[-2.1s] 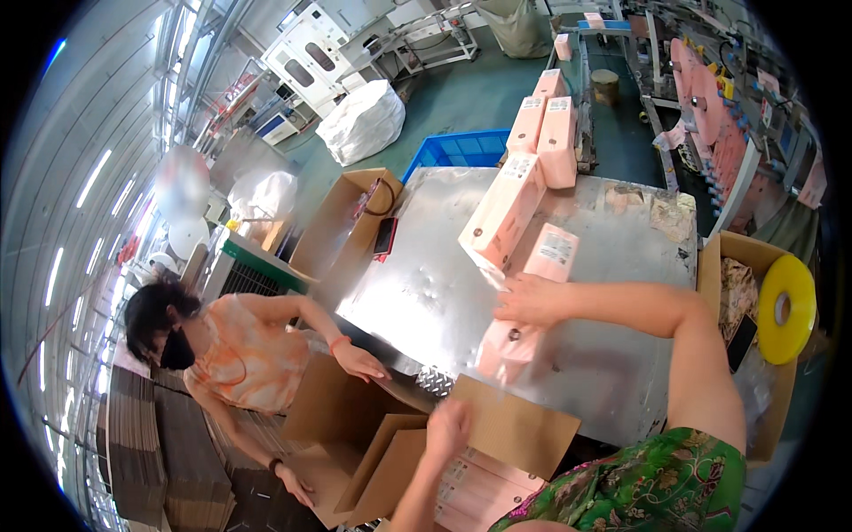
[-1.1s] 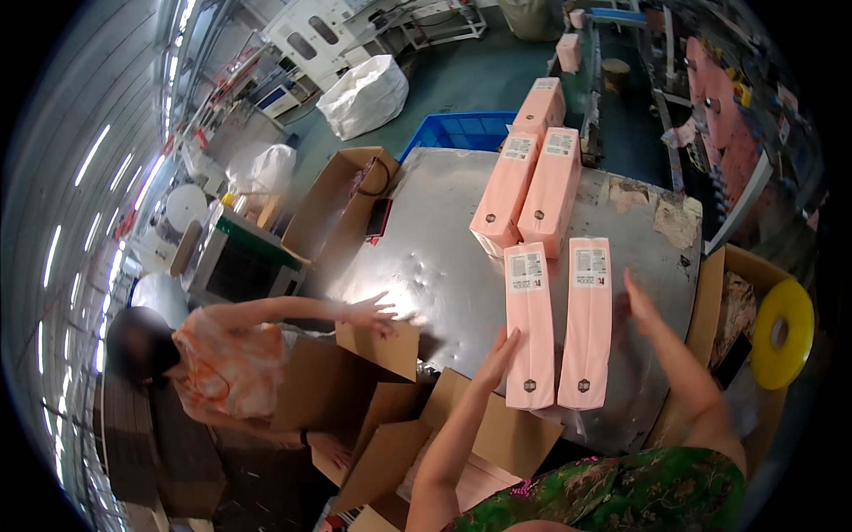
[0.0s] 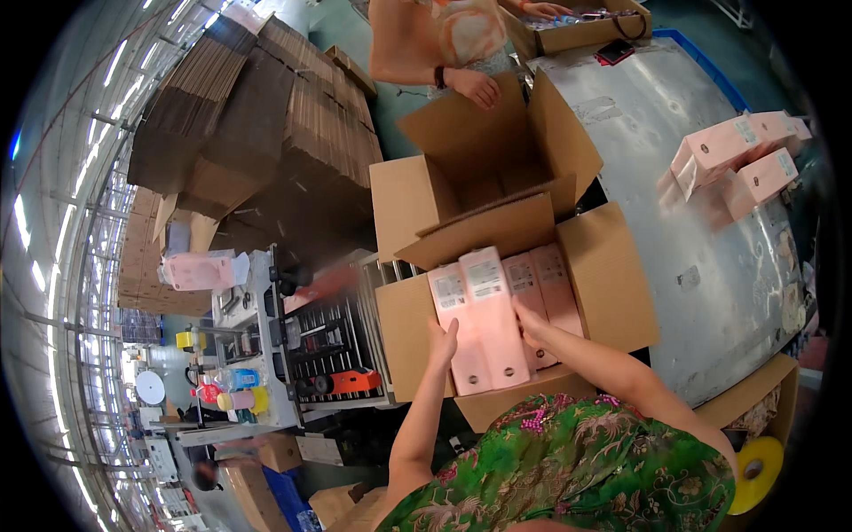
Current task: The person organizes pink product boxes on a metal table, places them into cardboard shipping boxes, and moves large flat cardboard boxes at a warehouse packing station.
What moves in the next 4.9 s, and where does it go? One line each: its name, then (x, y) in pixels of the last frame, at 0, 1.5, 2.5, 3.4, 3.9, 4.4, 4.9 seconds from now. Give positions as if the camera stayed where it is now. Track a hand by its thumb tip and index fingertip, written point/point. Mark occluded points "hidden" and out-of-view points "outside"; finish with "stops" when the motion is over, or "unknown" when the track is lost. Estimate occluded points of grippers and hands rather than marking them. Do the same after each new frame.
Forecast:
pink product box: (716, 149) (676, 198) (592, 227) (541, 305) (541, 305) (541, 305) hidden
pink product box: (759, 182) (756, 201) (671, 230) (576, 293) (581, 290) (581, 290) hidden
brown cardboard shipping box: (513, 313) (513, 313) (513, 313) (513, 313) (513, 320) (468, 344) (488, 342)
left hand: (455, 319)/(438, 309) (695, 231)/(693, 180) (626, 312)/(628, 296) (504, 309)/(496, 296) (414, 357)/(410, 353) (404, 346)/(402, 346) (488, 365)/(482, 346)
right hand: (513, 299)/(499, 312) (738, 208)/(743, 206) (745, 278)/(719, 219) (571, 312)/(583, 278) (613, 279)/(625, 252) (580, 319)/(585, 298) (500, 358)/(489, 329)

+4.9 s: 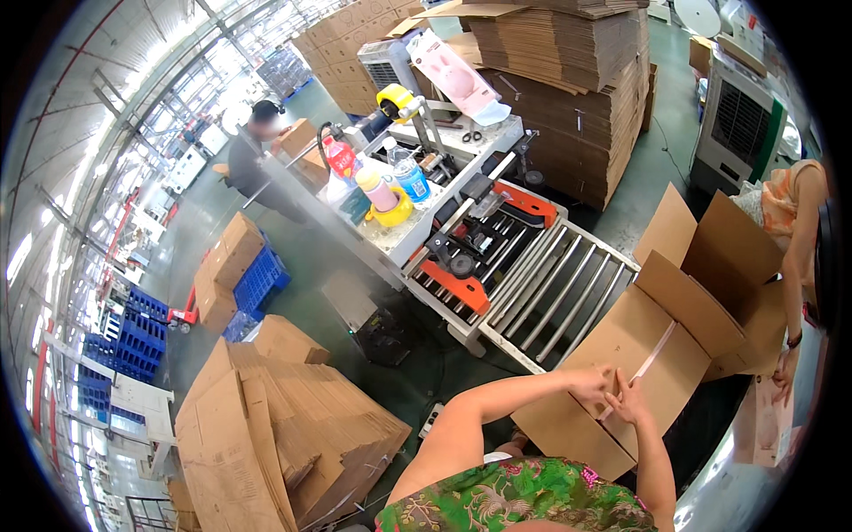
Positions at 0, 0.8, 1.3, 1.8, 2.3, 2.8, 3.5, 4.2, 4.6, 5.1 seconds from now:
brown cardboard shipping box: (628, 379) (647, 382) (651, 374) (645, 361) (604, 260) (537, 211) (466, 235) (466, 235) hidden hidden
brown cardboard shipping box: (226, 459) (226, 459) (226, 459) (226, 459) (226, 459) (226, 459) (226, 459) (204, 505) (204, 504) (177, 527)
left hand: (597, 393)/(606, 376) (604, 351)/(594, 325) (598, 338)/(584, 316) (616, 321)/(603, 304) (580, 250)/(574, 229) (572, 251)/(568, 226) (395, 314)/(378, 297) (269, 466)/(240, 476) (274, 467)/(247, 472) (230, 493)/(229, 488)
right hand: (610, 397)/(623, 369) (646, 370)/(639, 385) (704, 355)/(726, 334) (677, 390)/(692, 385) (636, 326)/(666, 321) (582, 259)/(611, 250) (598, 332)/(598, 331) (585, 360)/(584, 362) (562, 358)/(563, 360) (534, 335)/(536, 336)

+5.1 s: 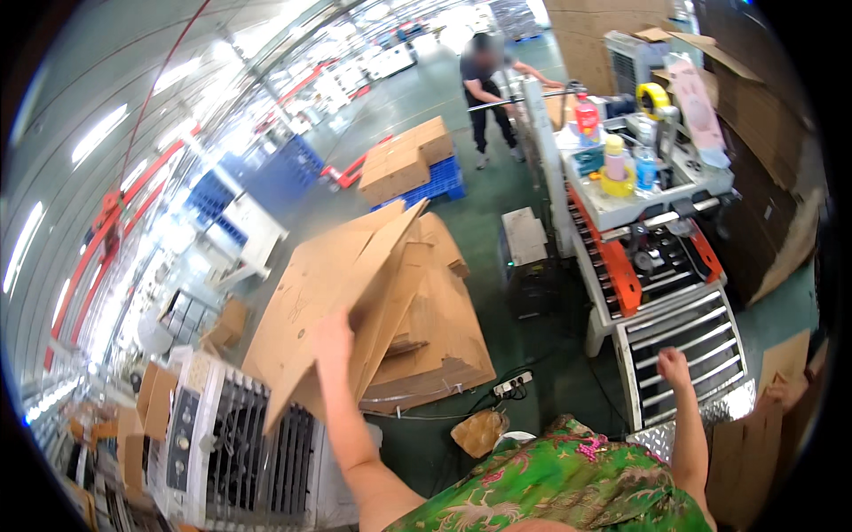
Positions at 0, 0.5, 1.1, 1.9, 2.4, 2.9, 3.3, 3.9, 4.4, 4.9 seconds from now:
brown cardboard shipping box: (326, 306) (525, 245) (721, 365) (717, 450) (719, 440) (718, 383) (709, 385) (717, 399) (709, 426) (703, 444)
left hand: (336, 325)/(338, 321) (355, 308)/(370, 280) (701, 265)/(699, 214) (742, 389)/(738, 381) (729, 355)/(730, 324) (725, 296)/(717, 288) (697, 398)/(696, 393) (710, 403)/(734, 384) (735, 347)/(739, 334) (669, 372)/(670, 366)
right hand: (656, 353)/(655, 356) (686, 309)/(735, 264) unknown

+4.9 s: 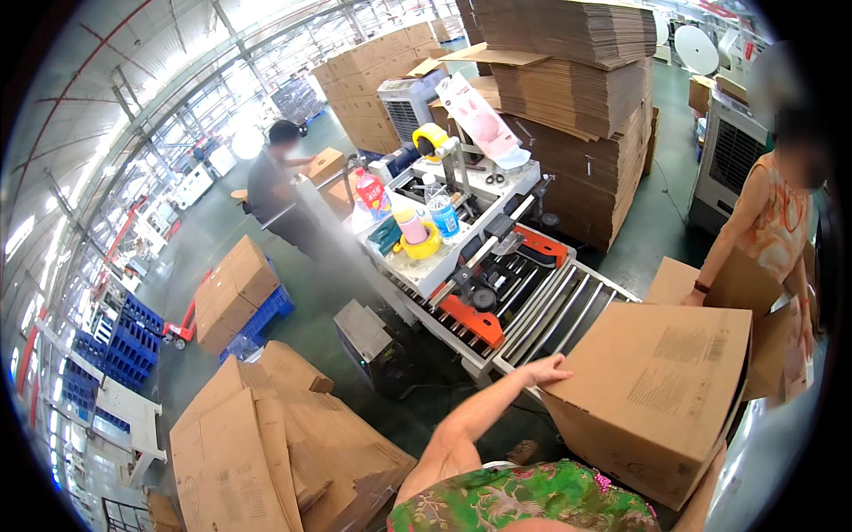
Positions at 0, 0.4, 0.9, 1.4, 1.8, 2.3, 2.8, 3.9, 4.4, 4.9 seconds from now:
brown cardboard shipping box: (652, 392) (631, 361) (648, 384) (631, 393) (630, 390) (628, 398) (619, 408) (617, 394) (593, 382) (605, 379)
left hand: (573, 374)/(571, 367) (578, 366)/(593, 326) (625, 391)/(630, 355) (533, 355)/(530, 348) (556, 379)/(539, 354) (560, 404)/(545, 368) (555, 406)/(549, 371) (568, 457)/(588, 451) (537, 466)/(560, 448) (548, 445)/(580, 411)
right hand: (725, 433)/(711, 428) (706, 423)/(681, 410) (700, 407)/(695, 397) (694, 450)/(695, 433) (695, 438)/(692, 426) (700, 452)/(699, 441) (668, 457)/(685, 456) (653, 437)/(662, 439) (643, 427)/(644, 425) (649, 435)/(653, 425)

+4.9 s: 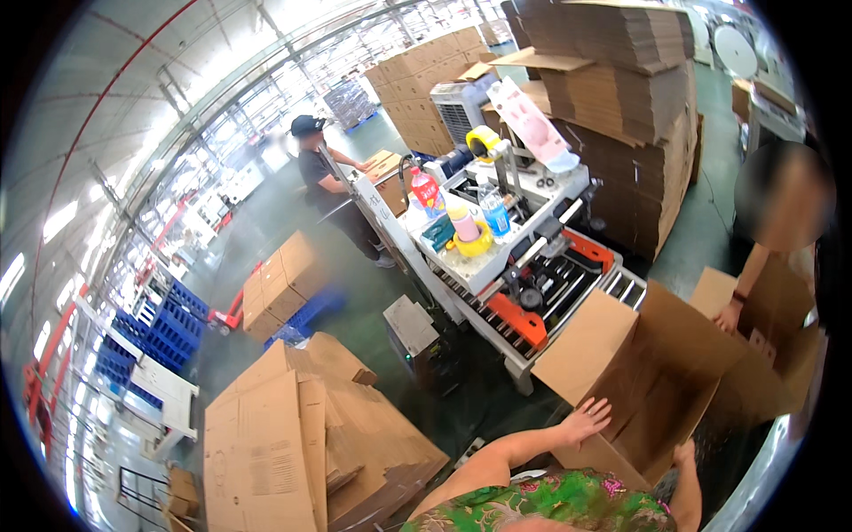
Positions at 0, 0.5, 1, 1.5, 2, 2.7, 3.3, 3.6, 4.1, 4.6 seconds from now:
brown cardboard shipping box: (639, 386) (640, 390) (646, 392) (666, 401) (665, 394) (665, 394) (663, 393) (668, 396) (652, 390) (655, 388)
left hand: (578, 449)/(611, 416) (597, 444)/(599, 435) (600, 387)/(604, 357) (607, 402)/(616, 380) (605, 393)/(607, 386) (607, 393)/(607, 389) (607, 393)/(606, 389) (614, 394)/(610, 385) (405, 188)/(403, 170) (421, 239)/(419, 215)
right hand: (676, 447)/(681, 438) (674, 466)/(684, 450) (674, 475)/(687, 458) (679, 461)/(687, 454) (680, 463)/(686, 463) (681, 465)/(690, 460) (681, 464)/(689, 458) (683, 466)/(692, 462) (679, 461)/(687, 460) (677, 465)/(685, 463)

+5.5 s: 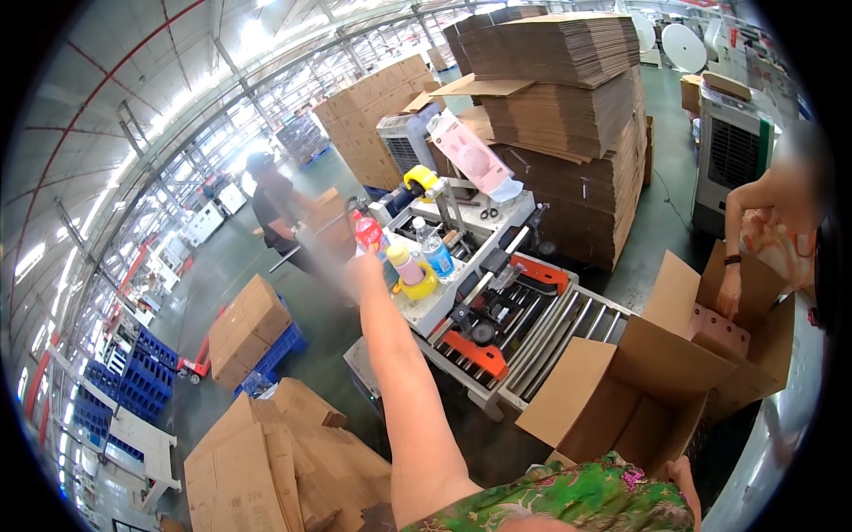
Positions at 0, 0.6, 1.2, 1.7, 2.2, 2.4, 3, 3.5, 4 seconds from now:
brown cardboard shipping box: (628, 406) (628, 398) (632, 413) (644, 408) (648, 412) (636, 401) (638, 405) (641, 405) (641, 412)
left hand: (369, 263)/(371, 245) (582, 376)/(573, 342) (576, 413)/(574, 394) (579, 411)/(577, 389) (586, 405)/(587, 388) (579, 409)/(580, 389) (583, 413)/(584, 390) (583, 413)/(584, 391) (583, 409)/(586, 398)

